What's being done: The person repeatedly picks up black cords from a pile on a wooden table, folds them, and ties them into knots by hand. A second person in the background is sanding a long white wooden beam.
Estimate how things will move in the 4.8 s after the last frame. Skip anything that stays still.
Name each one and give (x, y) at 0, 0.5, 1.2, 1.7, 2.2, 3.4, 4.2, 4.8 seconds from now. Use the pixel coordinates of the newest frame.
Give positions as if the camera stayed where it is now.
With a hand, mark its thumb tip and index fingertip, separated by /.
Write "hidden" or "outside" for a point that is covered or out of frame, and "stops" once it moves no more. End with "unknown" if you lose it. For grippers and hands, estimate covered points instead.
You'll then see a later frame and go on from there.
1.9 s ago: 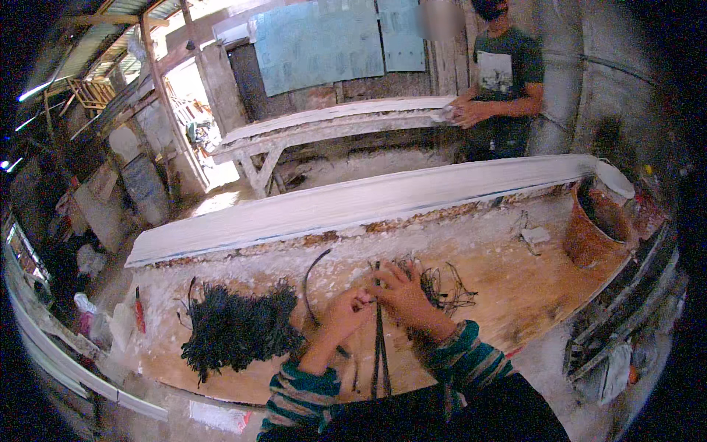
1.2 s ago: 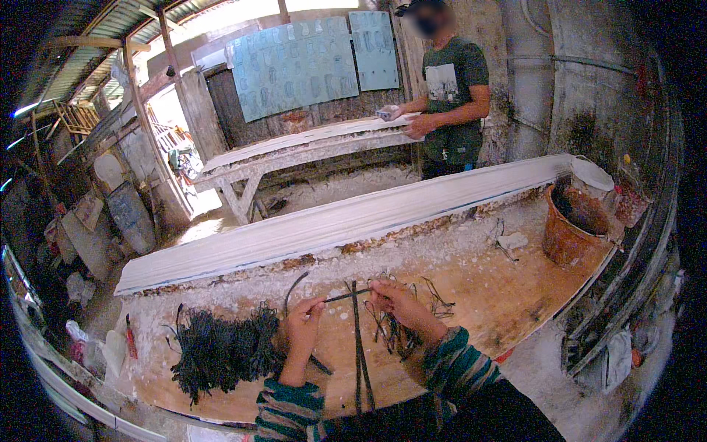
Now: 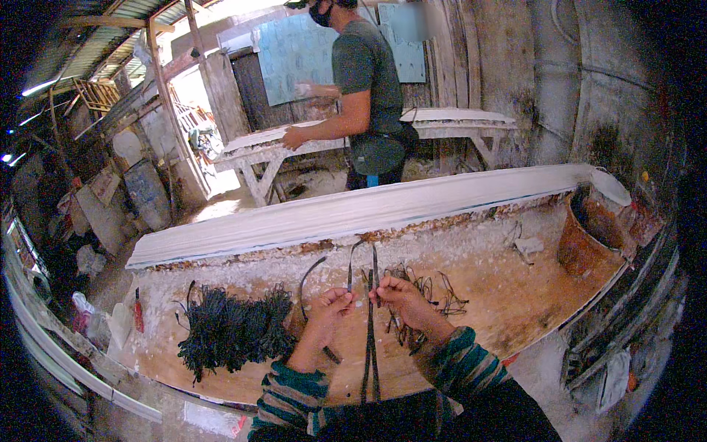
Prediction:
flat black cord: (362, 243) (377, 265) (367, 267) (380, 268) (346, 270) (339, 274) (326, 276) (326, 273)
left hand: (348, 296)/(351, 294) (364, 304)/(367, 301) (367, 307)/(368, 302) (364, 306)/(369, 307) (370, 311)/(373, 310) (356, 299)/(355, 303) (352, 297)/(350, 302) (352, 297)/(351, 298)
right hand: (381, 290)/(379, 289) (377, 297)/(376, 299) (373, 299)/(374, 298) (373, 300)/(374, 298) (371, 303)/(373, 303) (368, 306)/(369, 303) (371, 300)/(369, 297) (368, 305)/(367, 302)

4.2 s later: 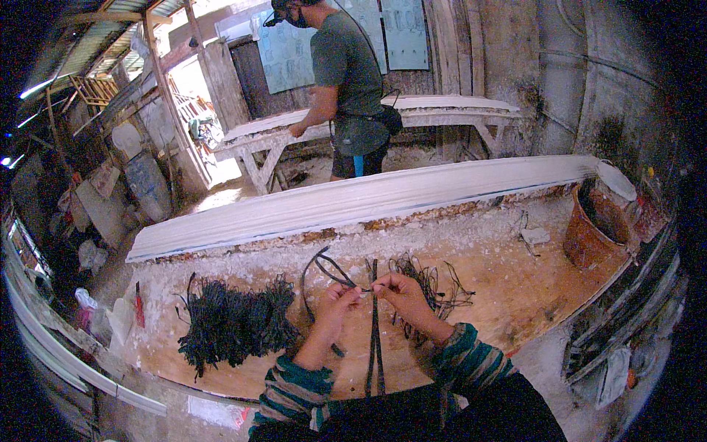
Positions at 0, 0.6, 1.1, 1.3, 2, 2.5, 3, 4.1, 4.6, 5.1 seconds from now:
flat black cord: (329, 265) (329, 263) (328, 268) (332, 264) (358, 258) (360, 256) (365, 256) (395, 263) (392, 276) (390, 281)
left hand: (356, 288)/(354, 293) (356, 287)/(355, 289) (358, 290)/(356, 290) (360, 291)/(357, 290) (365, 294)/(362, 294) (361, 290)/(357, 287) (364, 294)/(361, 291) (363, 297)/(357, 280) (369, 300)/(365, 295) (370, 301)/(359, 291)

